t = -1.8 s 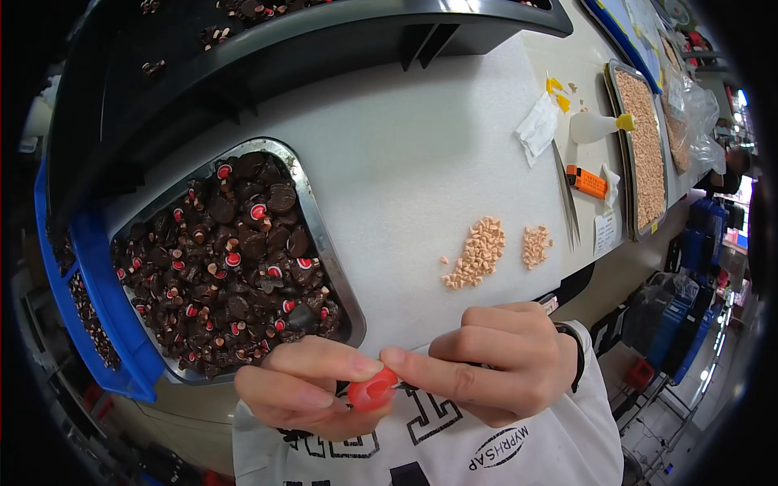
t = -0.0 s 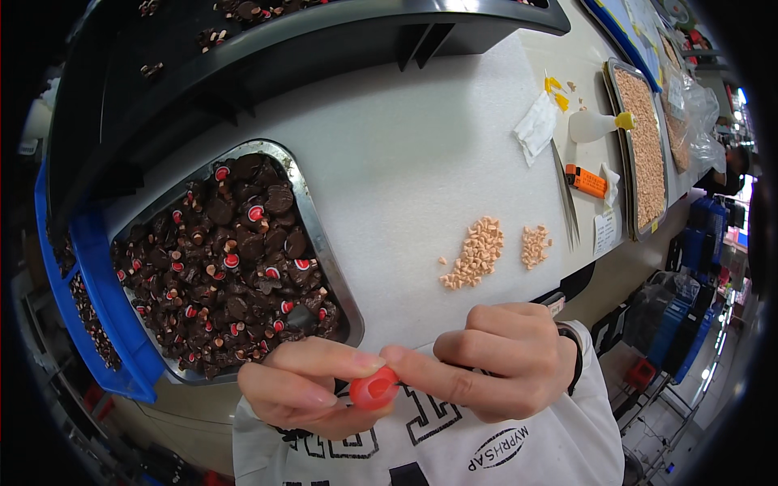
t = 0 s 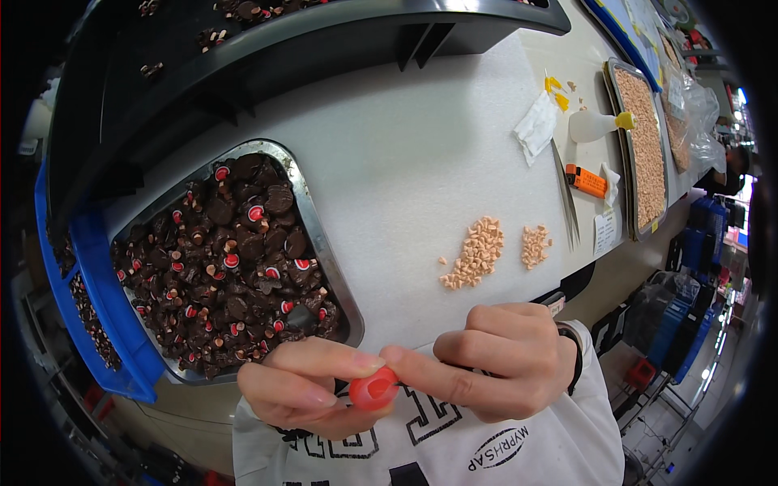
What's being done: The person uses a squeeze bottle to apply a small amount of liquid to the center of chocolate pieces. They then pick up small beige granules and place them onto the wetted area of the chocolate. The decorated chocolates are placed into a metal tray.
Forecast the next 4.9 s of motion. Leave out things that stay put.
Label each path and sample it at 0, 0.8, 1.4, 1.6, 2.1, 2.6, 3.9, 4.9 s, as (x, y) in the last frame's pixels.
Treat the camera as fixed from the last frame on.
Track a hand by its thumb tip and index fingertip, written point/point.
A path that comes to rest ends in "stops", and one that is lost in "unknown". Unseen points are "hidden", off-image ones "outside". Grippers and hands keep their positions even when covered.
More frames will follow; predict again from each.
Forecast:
red plastic cap: (373, 389) (376, 387) (374, 391) (376, 389) (377, 386) (376, 387) (394, 390) (389, 393)
black utility knife: (550, 303) (552, 302) (553, 300) (556, 301) (468, 371) (460, 376) (548, 298) (547, 296)
left hand: (394, 398)/(309, 380) (399, 398)/(312, 385) (391, 410)/(304, 383) (392, 409)/(307, 379) (387, 407)/(309, 368) (387, 411)/(307, 377) (405, 415)/(331, 384) (404, 417)/(324, 387)
right hand: (458, 381)/(406, 351) (449, 373)/(401, 358) (461, 381)/(410, 349) (458, 378)/(417, 353) (455, 382)/(408, 380) (452, 383)/(405, 379) (451, 388)/(419, 383) (441, 390)/(418, 390)

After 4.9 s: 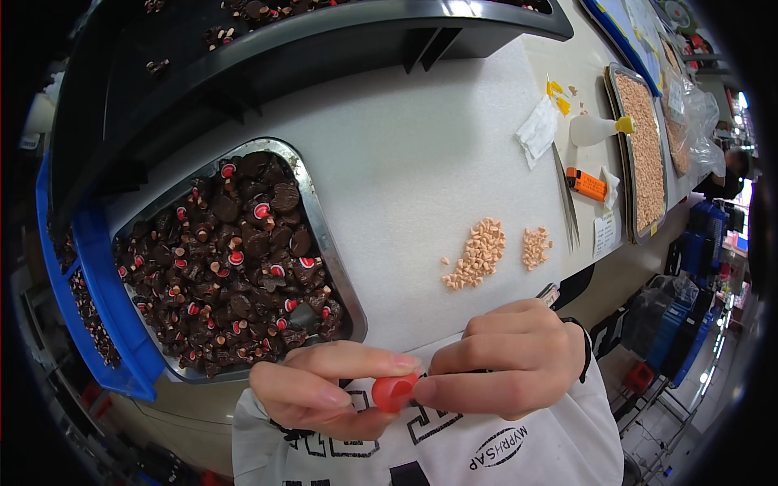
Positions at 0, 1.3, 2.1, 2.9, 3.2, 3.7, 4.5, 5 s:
red plastic cap: (393, 391) (396, 397) (389, 398) (395, 394) (396, 396) (391, 409) (376, 397) (390, 409)
black utility knife: (548, 295) (550, 292) (551, 291) (460, 380) (460, 384) (483, 383) (552, 217) (533, 307)
left hand: (406, 415)/(329, 384) (409, 417)/(329, 391) (406, 414)/(320, 386) (419, 421)/(360, 343) (425, 397)/(408, 355) (418, 399)/(406, 368) (395, 427)/(383, 356) (395, 428)/(397, 371)
right hand: (443, 389)/(421, 388) (468, 390)/(427, 375) (462, 385)/(435, 371) (453, 384)/(414, 381) (453, 384)/(415, 382) (449, 393)/(434, 399) (543, 218)/(548, 201) (434, 402)/(426, 387)

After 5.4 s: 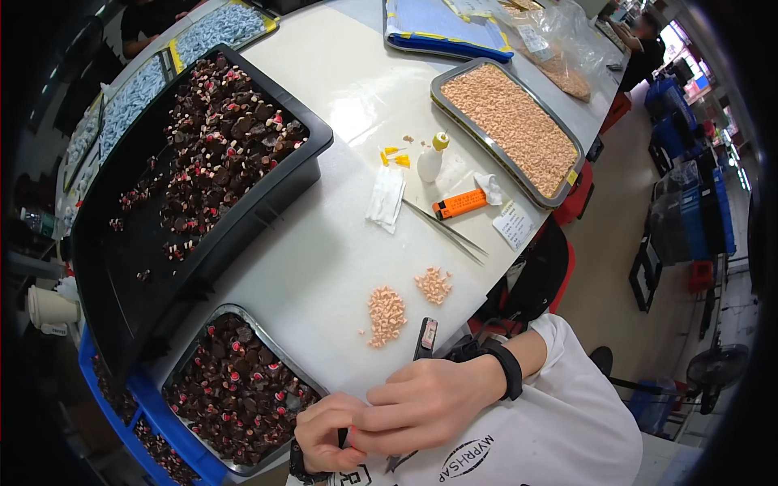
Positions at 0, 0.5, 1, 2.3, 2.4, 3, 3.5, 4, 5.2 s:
red plastic cap: (352, 441) (358, 442) (491, 155) (465, 165) stops
black utility knife: (425, 341) (424, 339) (519, 164) (315, 212) (315, 221) (402, 302) (387, 298) (404, 271) (409, 283)
left hand: (369, 453)/(365, 417) (367, 453)/(361, 420) (379, 444)/(370, 392) (381, 436)/(372, 406) (381, 436)/(371, 406) (377, 431)/(367, 404) stops
right hand: (381, 437)/(370, 431) (381, 430)/(370, 426) (496, 167)/(507, 160) (320, 240)/(303, 199) (321, 253)/(301, 204) (374, 272)/(369, 186) (420, 333)/(395, 278) (440, 320)/(424, 293) (429, 310)/(418, 284)

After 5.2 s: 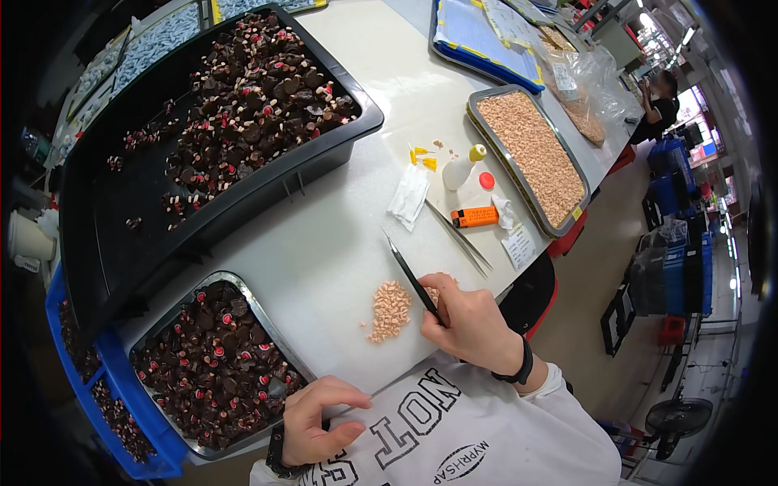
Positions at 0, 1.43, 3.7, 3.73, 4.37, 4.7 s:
black utility knife: (416, 283) (466, 274) (418, 287) (417, 285) (423, 285) (426, 283)
right hand: (431, 313)/(426, 285) (463, 292)/(465, 290) (444, 339)/(434, 307) (443, 338)/(433, 306) (455, 342)/(438, 301) (457, 340)/(445, 301)

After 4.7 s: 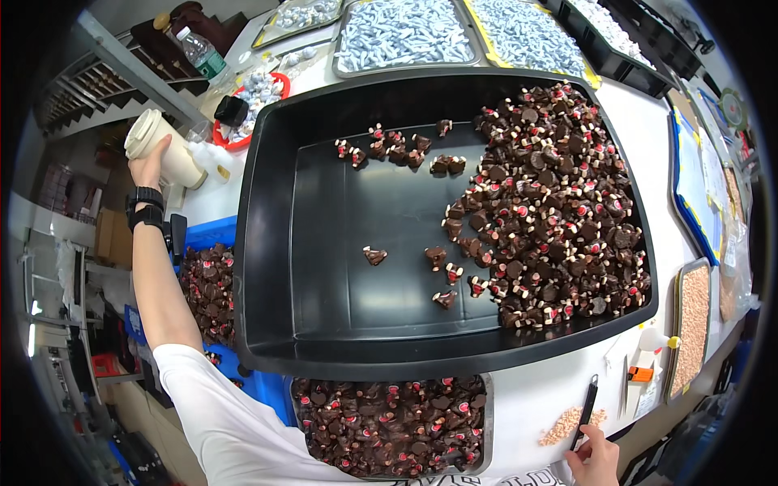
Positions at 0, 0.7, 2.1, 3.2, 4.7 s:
cream lidded coffee cup: (167, 152) hidden outside outside outside
right hand: (572, 454)/(585, 426) (572, 464)/(587, 444) outside outside (641, 358)/(654, 330)

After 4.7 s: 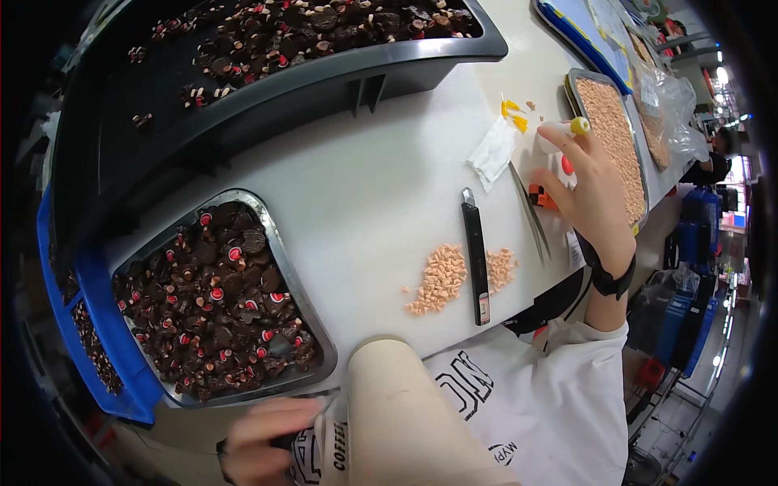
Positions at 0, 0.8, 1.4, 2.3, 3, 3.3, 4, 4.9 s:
squeeze bottle with yellow tip: (556, 135) (558, 407) (505, 395) (506, 389) (510, 387) (508, 386) (616, 340) (512, 407)
small chocolate-brown piece with red mark: hidden hidden (354, 365) (373, 377) (372, 377) (372, 376) (381, 378) (380, 373)
left hand: outside/(270, 431) (288, 366)/(289, 347) (345, 399)/(315, 367) (359, 413)/(351, 386) (357, 414)/(347, 384) (359, 413)/(346, 381) (371, 407)/(361, 385) (366, 406)/(366, 380)
right hand: (548, 176)/(551, 135) (520, 481)/(566, 429) (557, 455)/(456, 391) (538, 419)/(438, 382) (566, 412)/(456, 387) (562, 412)/(456, 390) (624, 396)/(607, 333) (463, 440)/(450, 423)

